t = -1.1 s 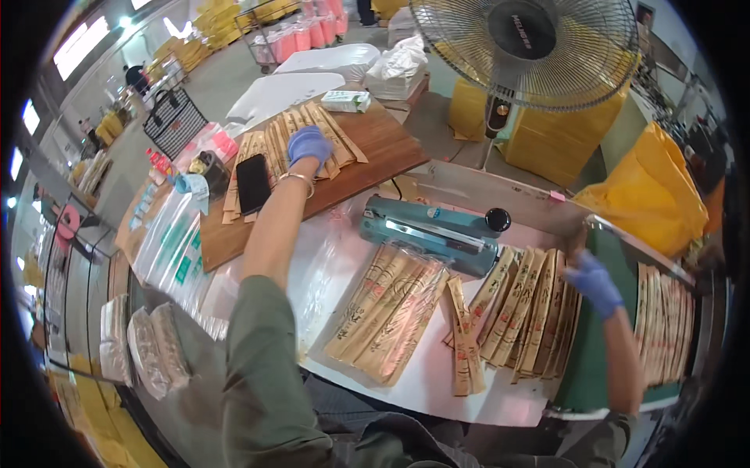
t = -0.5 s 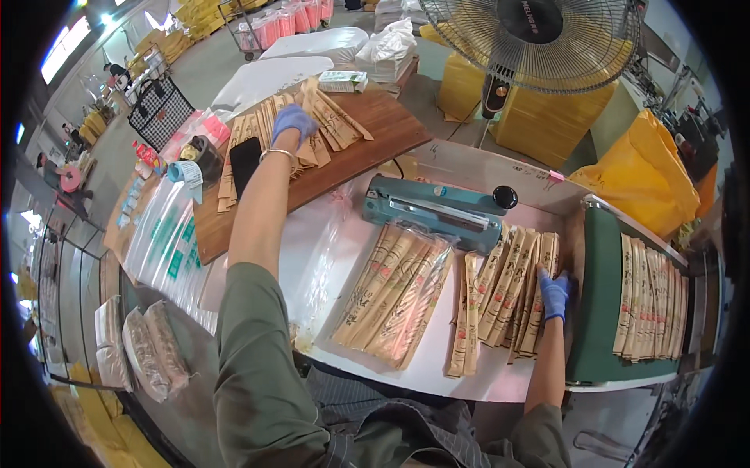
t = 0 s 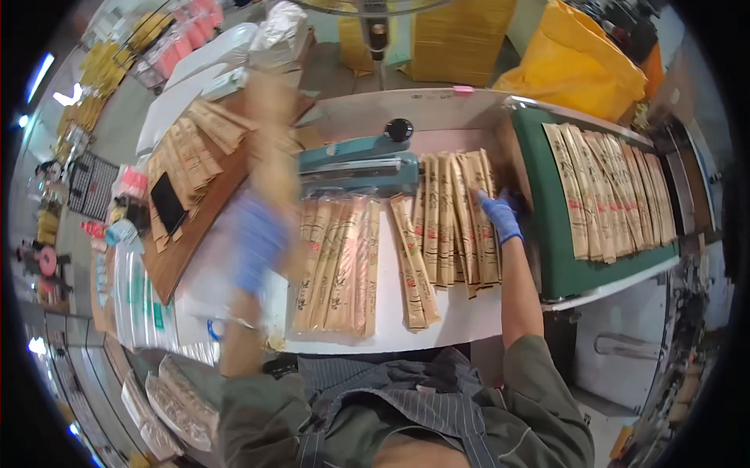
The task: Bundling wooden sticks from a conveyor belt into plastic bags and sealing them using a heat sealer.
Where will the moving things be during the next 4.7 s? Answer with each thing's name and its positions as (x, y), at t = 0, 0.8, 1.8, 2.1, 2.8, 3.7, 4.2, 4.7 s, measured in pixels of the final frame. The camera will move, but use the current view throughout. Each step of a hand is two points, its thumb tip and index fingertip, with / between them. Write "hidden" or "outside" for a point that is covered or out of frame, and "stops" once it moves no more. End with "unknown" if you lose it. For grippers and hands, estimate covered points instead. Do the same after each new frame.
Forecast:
bundle of paper-wrapped wooden sticks: (462, 219) (458, 198) (382, 383) (359, 379) (347, 369) (404, 342) (366, 312) (385, 339)
small bunch of paper-wrapped wooden sticks: (272, 170) (449, 273) hidden hidden hidden hidden hidden hidden
clear plastic bag: (217, 275) (217, 275) (217, 275) (221, 289) (227, 325) (347, 290) (342, 395) (367, 371)
left hand: (292, 207)/(276, 199) (450, 274)/(399, 187) (352, 331)/(376, 319) (233, 296)/(229, 293) (266, 324)/(256, 312) (387, 308)/(412, 316) (319, 322)/(318, 302) (363, 303)/(364, 289)
right hand: (477, 194)/(502, 191) (457, 252)/(457, 226) (361, 316)/(341, 310) (319, 315)/(314, 318) (310, 310)/(311, 313) (422, 293)/(419, 269) (440, 338)/(446, 336) (403, 295)/(404, 274)

